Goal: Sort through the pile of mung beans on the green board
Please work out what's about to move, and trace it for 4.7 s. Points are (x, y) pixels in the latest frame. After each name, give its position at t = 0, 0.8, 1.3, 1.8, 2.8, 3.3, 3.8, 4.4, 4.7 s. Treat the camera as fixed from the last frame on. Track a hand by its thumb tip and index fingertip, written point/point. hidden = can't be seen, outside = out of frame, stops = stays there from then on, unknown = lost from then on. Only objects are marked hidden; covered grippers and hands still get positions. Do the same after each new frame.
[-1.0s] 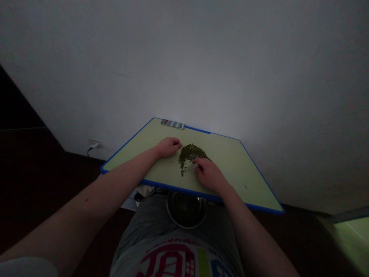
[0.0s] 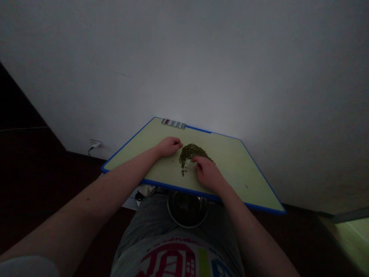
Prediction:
small clear plastic scraper: (191, 165) (190, 169) (190, 171) (195, 169) (190, 172) (191, 179) (194, 184) (190, 176) (189, 181)
right hand: (198, 167)/(192, 161) (197, 169)/(191, 163) (196, 171)/(190, 165) (200, 170)/(197, 165) (197, 172)/(192, 166) (199, 177)/(191, 172) (202, 182)/(194, 176) (197, 176)/(191, 170) (196, 180)/(189, 175)

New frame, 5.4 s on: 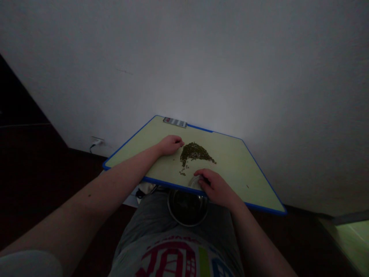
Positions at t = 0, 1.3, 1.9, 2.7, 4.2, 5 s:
small clear plastic scraper: (194, 182) (185, 166) (178, 165) (181, 175) (194, 182) (191, 177)
right hand: (202, 181)/(195, 175) (191, 166)/(185, 161) (183, 164)/(177, 159) (187, 173)/(180, 169) (200, 180)/(194, 175) (199, 175)/(193, 170)

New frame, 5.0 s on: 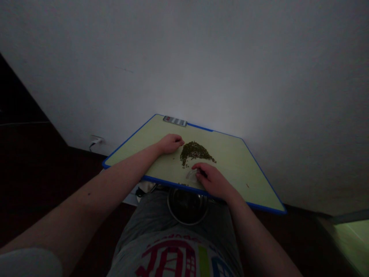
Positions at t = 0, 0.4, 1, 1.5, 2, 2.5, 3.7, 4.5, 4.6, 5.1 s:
small clear plastic scraper: (191, 175) (178, 176) (184, 177) (188, 179) (192, 181) (192, 176) (190, 179) (199, 170) (197, 169) (200, 165)
right hand: (199, 174)/(193, 169) (184, 173)/(176, 169) (191, 176)/(183, 171) (196, 178)/(188, 172) (200, 180)/(193, 174) (200, 175)/(193, 169) (198, 178)/(190, 173) (206, 171)/(203, 165) (202, 170)/(200, 163) (205, 166)/(203, 161)

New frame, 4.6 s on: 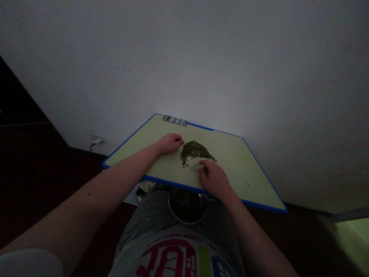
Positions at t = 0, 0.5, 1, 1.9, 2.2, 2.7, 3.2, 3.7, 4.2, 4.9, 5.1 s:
small clear plastic scraper: (197, 168) (200, 164) (199, 162) (209, 161) (199, 162) (198, 162) (198, 161) (196, 161) (196, 163) stops
left hand: (183, 142)/(180, 146) (184, 142)/(180, 146) (186, 141)/(182, 146) (186, 141)/(181, 146) (187, 141)/(181, 146) (185, 134)/(182, 138) (185, 137)/(179, 141) stops
right hand: (202, 169)/(199, 163) (205, 166)/(203, 160) (203, 164)/(203, 159) (213, 164)/(210, 157) (204, 165)/(201, 157) (205, 164)/(201, 157) (204, 164)/(201, 157) (202, 163)/(198, 157) stops

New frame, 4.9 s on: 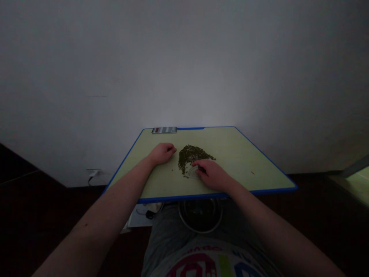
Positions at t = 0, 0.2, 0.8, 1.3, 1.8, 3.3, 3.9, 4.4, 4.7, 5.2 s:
small clear plastic scraper: (191, 170) (192, 172) (190, 171) (194, 169) (193, 171) (211, 162) (197, 163) (190, 162) (190, 163) (190, 168)
right hand: (198, 171)/(193, 165) (198, 173)/(192, 166) (194, 171)/(190, 165) (199, 170)/(196, 164) (197, 170)/(195, 164) (214, 161)/(214, 158) (201, 162)/(200, 157) (196, 161)/(191, 157) (195, 161)/(189, 158) (196, 165)/(189, 163)

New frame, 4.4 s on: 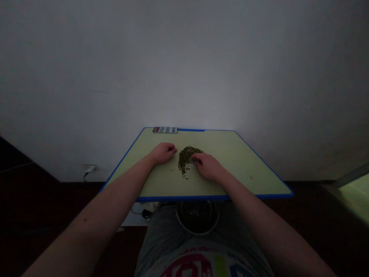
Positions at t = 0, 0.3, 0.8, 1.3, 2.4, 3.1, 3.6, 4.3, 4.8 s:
small clear plastic scraper: (190, 163) (190, 164) (190, 169) (190, 170) (195, 185) (198, 188) (187, 177) (186, 186) (190, 188)
right hand: (197, 163)/(191, 159) (195, 163)/(189, 159) (197, 166)/(189, 163) (196, 170)/(189, 165) (200, 183)/(192, 179) (205, 185)/(196, 182) (194, 174)/(187, 170) (191, 183)/(183, 181) (196, 185)/(187, 181)

